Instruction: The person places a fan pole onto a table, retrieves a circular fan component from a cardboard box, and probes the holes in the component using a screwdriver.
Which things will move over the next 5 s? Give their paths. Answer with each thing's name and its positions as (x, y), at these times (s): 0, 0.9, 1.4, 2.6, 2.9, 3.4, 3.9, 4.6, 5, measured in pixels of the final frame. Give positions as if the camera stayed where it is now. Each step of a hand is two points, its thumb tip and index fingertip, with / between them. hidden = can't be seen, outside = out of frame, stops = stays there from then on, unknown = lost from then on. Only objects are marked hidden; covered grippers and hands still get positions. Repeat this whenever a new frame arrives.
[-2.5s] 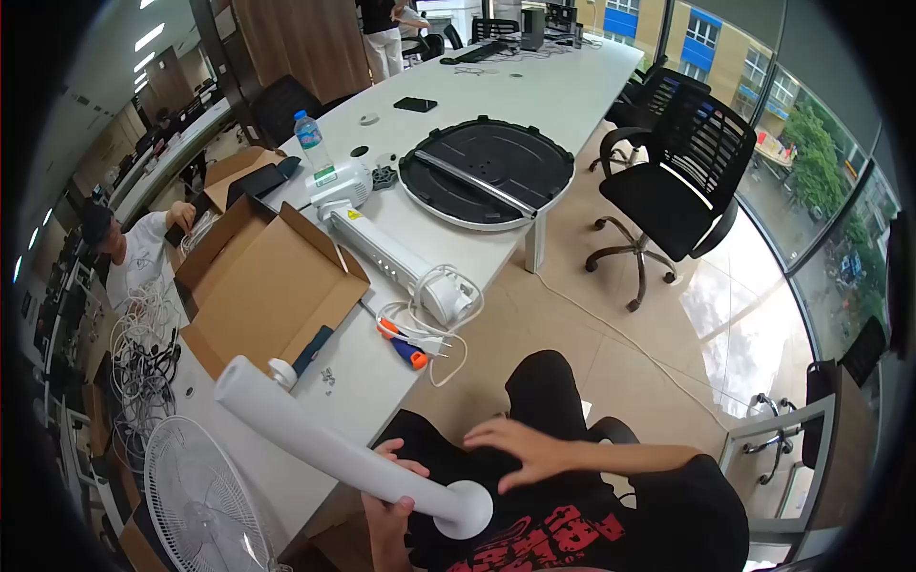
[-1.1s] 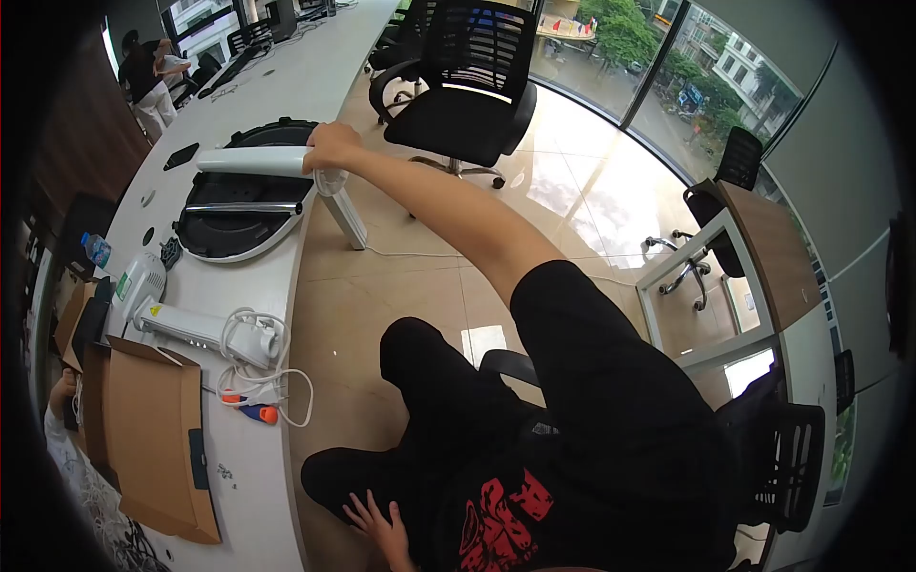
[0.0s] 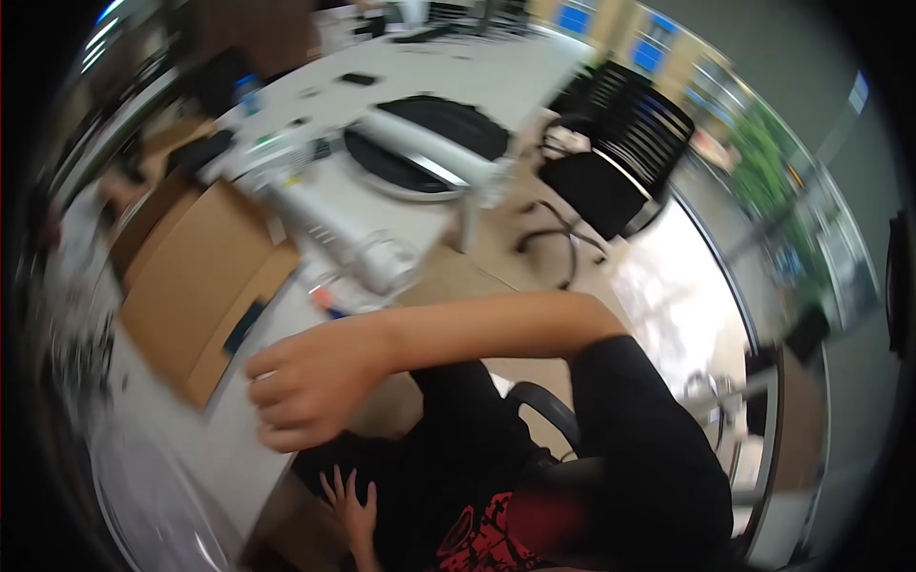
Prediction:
round white slotted fan cover: hidden outside outside outside (409, 564) (400, 550) outside outside (298, 510)
white plastic lock nut: hidden hidden hidden hidden hidden hidden outside outside (297, 526)
gray metal disc with holes: hidden hidden hidden hidden (412, 559) (402, 546) outside outside (304, 505)
left hand: (374, 488)/(356, 475) outside outside outside outside/(410, 571) (396, 563)/(402, 559) outside outside (286, 526)/(265, 517)
right hand: (292, 421)/(286, 412) outside (286, 570)/(274, 571) (267, 536)/(263, 525) (265, 537)/(263, 528) (266, 536)/(263, 529) (273, 535)/(264, 536) outside (286, 513)/(260, 482)

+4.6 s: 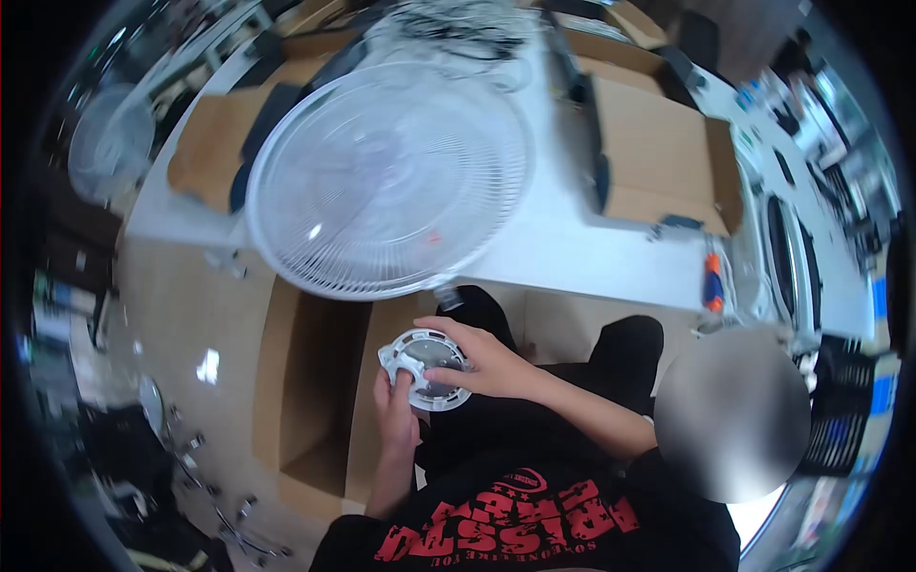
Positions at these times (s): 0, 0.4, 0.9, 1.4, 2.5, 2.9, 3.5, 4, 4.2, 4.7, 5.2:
round white slotted fan cover: (428, 369) (563, 331) (577, 232) stops
white plastic lock nut: (406, 369) (530, 333) (556, 221) (577, 224) stops
gray metal disc with holes: (434, 369) (560, 332) (576, 236) (587, 238) stops
left hand: (403, 369)/(400, 351) (544, 327)/(536, 301) (573, 218)/(558, 191) (588, 223)/(595, 200) (453, 405)/(463, 371) (445, 401)/(438, 379) (461, 411)/(466, 374) (479, 402)/(479, 370) (491, 408)/(488, 380) (629, 410)/(640, 389) (610, 426)/(633, 404)
right hand: (430, 377)/(421, 324) (588, 327)/(595, 288) (633, 288)/(647, 254) (637, 309)/(646, 280) (676, 459)/(677, 451) (662, 476)/(668, 463) (663, 473)/(662, 469) (675, 470)/(675, 463) (672, 476)/(674, 469) (675, 478)/(688, 466) (770, 387)/(794, 383)

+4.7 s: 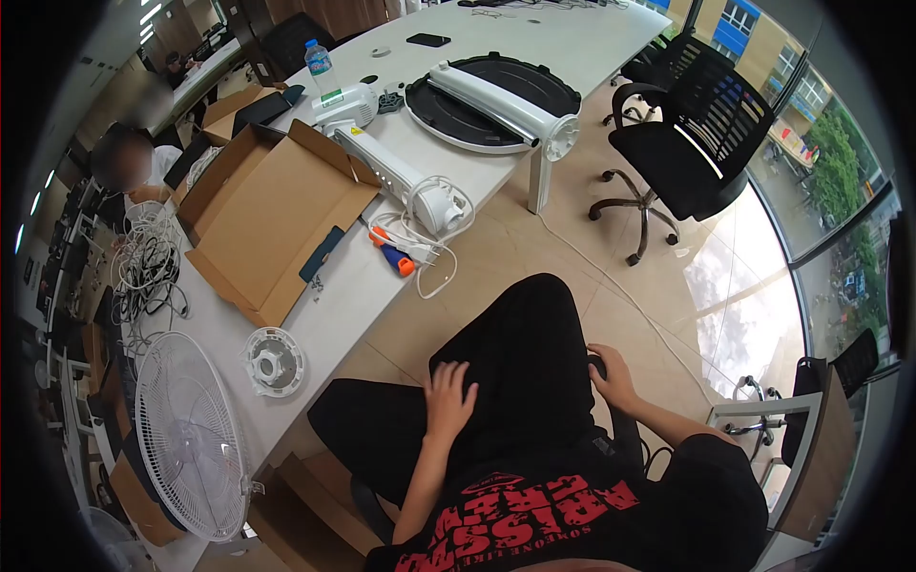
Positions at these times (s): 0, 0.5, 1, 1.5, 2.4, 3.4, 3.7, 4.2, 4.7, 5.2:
white fan pole: (501, 104) (501, 104) (498, 104) (497, 101) (656, 145) (485, 355) (492, 348) (476, 338) (495, 329) (458, 328)
left hand: (475, 386)/(464, 364) (490, 401)/(485, 369) (496, 400)/(495, 369) (503, 396)/(502, 366) (503, 397)/(502, 367) (491, 371)/(488, 346) (483, 357)/(480, 333) (465, 348)/(466, 313) (464, 338)/(473, 309) (422, 363)/(432, 343)
right hand: (592, 367)/(592, 346) (570, 215)/(590, 178) (538, 157)/(571, 113) (531, 136)/(574, 112) (695, 222)/(701, 217) (500, 391)/(492, 346) (478, 383)/(484, 327) (436, 351)/(421, 333) (341, 365)/(318, 325) (340, 367)/(316, 332)

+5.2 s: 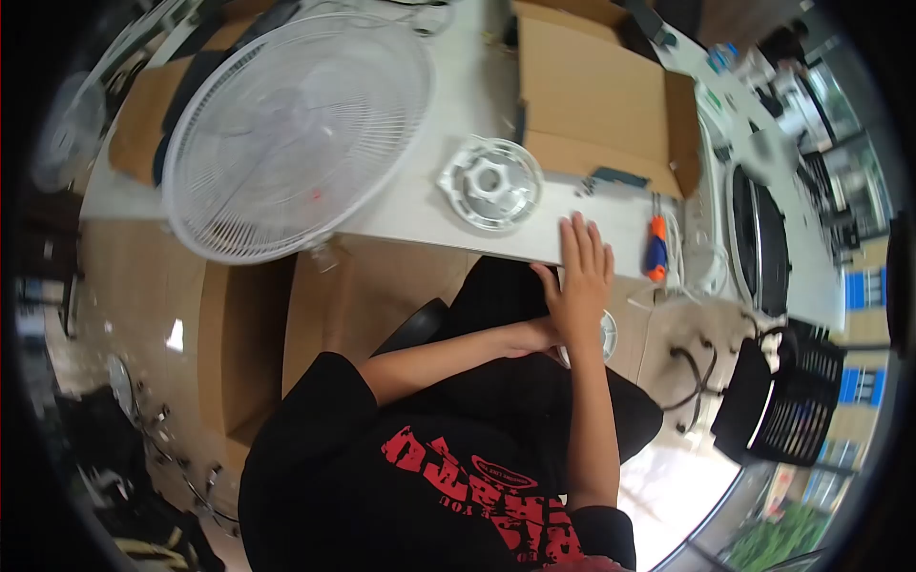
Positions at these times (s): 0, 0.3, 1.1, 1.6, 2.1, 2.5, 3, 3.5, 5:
white fan pole: (604, 336) (542, 319) (428, 318) (370, 341) (346, 356) (335, 365) (321, 383) (325, 379) (315, 390)
round white slotted fan cover: (492, 184) (492, 184) (492, 184) (492, 184) (491, 181) (489, 176) (479, 173) stops
white plastic lock nut: (488, 179) (488, 179) (570, 187) (587, 224) hidden hidden hidden (583, 223) (583, 223)
gray metal disc with holes: (498, 190) (498, 190) (498, 190) (498, 190) (495, 182) (495, 176) (486, 165) (419, 212) (328, 384)
left hand: (585, 339)/(591, 328) (538, 323)/(552, 294) (415, 327)/(424, 293) (361, 352)/(363, 316) (337, 369)/(330, 337) (329, 380)/(319, 350) (318, 396)/(308, 363) (313, 392)/(311, 361) (311, 389)/(315, 362)
right hand: (539, 265)/(568, 224) (550, 250)/(563, 219) (552, 200)/(576, 174) (572, 235)/(606, 215) (493, 205)/(512, 175) (493, 210)/(509, 166) (484, 195)/(497, 159) (389, 251)/(404, 219) (333, 416)/(306, 393)

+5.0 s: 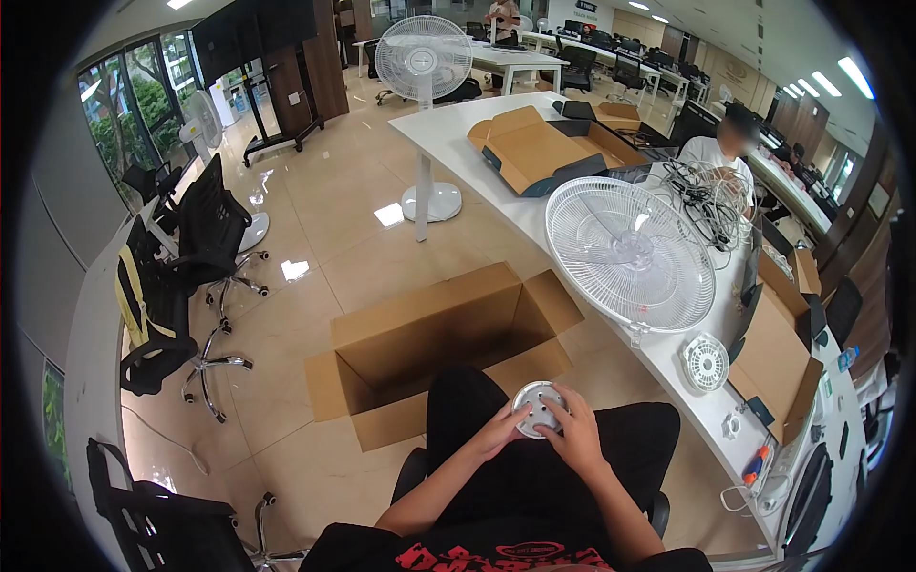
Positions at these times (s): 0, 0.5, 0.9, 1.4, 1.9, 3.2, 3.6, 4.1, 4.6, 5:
white fan pole: (535, 406) (538, 403) (539, 403) (539, 404) (542, 406) (607, 421) (649, 448) (676, 488) (677, 523) (674, 541)
gray metal disc with holes: (540, 412) (540, 408) (539, 406) (540, 407) (543, 408) (605, 421) (648, 448) (677, 488) (678, 523) (674, 547)
orange and blue screwdriver: (756, 463) (756, 463) (756, 463) (756, 463) (756, 463) (756, 463) (756, 463) (757, 463) (751, 468) (743, 480)
left hand: (527, 405)/(536, 394) (527, 411)/(530, 390) (529, 404)/(534, 391) (529, 401)/(534, 391) (527, 403)/(533, 393) (602, 416)/(605, 405) (646, 441)/(652, 434) (679, 481)/(682, 477) (688, 517)/(689, 516) (693, 542)/(691, 541)
right hand: (539, 430)/(547, 400) (547, 419)/(565, 391) (548, 416)/(562, 394) (548, 416)/(562, 395) (556, 422)/(574, 395) (704, 401)/(704, 412) (741, 462)/(743, 465) (740, 474)/(761, 466) (748, 472)/(759, 463) (747, 492)/(755, 486)

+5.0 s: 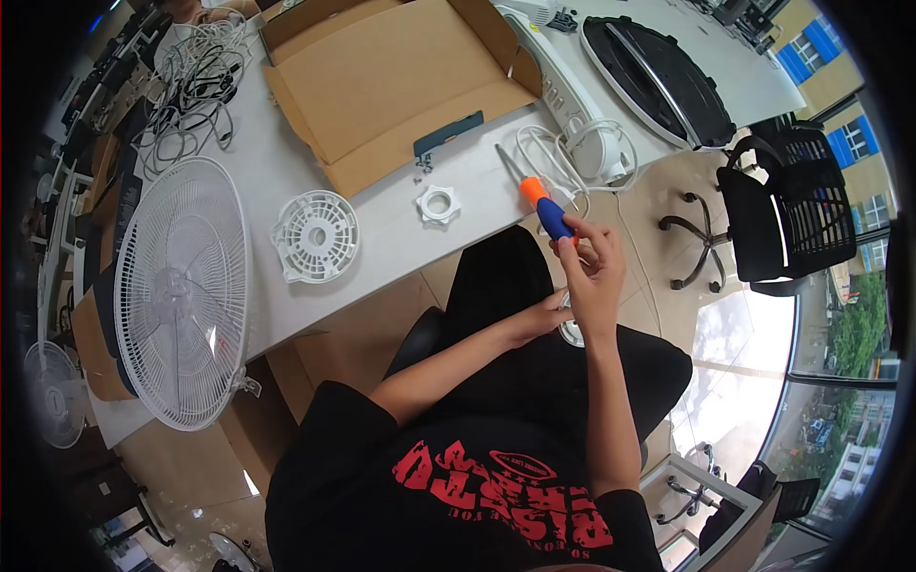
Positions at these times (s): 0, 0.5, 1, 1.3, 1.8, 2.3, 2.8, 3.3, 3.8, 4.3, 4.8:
white fan pole: (571, 326) (615, 330) (637, 344) (642, 353) (652, 359) (657, 372) (662, 382) (657, 388) (663, 395) stops
gray metal disc with holes: (579, 323) (615, 330) (637, 345) (642, 353) (650, 361) (657, 373) (661, 383) (657, 388) (663, 395) stops
orange and blue screwdriver: (544, 206) (493, 218) (497, 205) (547, 219) (686, 366) (690, 425) (687, 428) (684, 436) (682, 447) stops
small metal screw: hidden hidden hidden (518, 146) (666, 298) (674, 371) (676, 372) hidden hidden hidden hidden
left hand: (588, 313)/(588, 288) (615, 326)/(621, 306) (637, 343)/(643, 328) (645, 349)/(652, 335) (656, 340)/(654, 347) (662, 349)/(661, 357) (667, 363)/(668, 367) (662, 371)/(664, 371) (669, 381)/(670, 383) (670, 388)/(669, 385) (672, 391)/(671, 388)
right hand: (564, 241)/(565, 218) (517, 259)/(523, 227) (528, 241)/(536, 208) (582, 257)/(591, 228) (707, 396)/(715, 380) (702, 448)/(708, 440) (698, 451)/(704, 442) (695, 458)/(700, 450) (691, 471)/(698, 463) stops

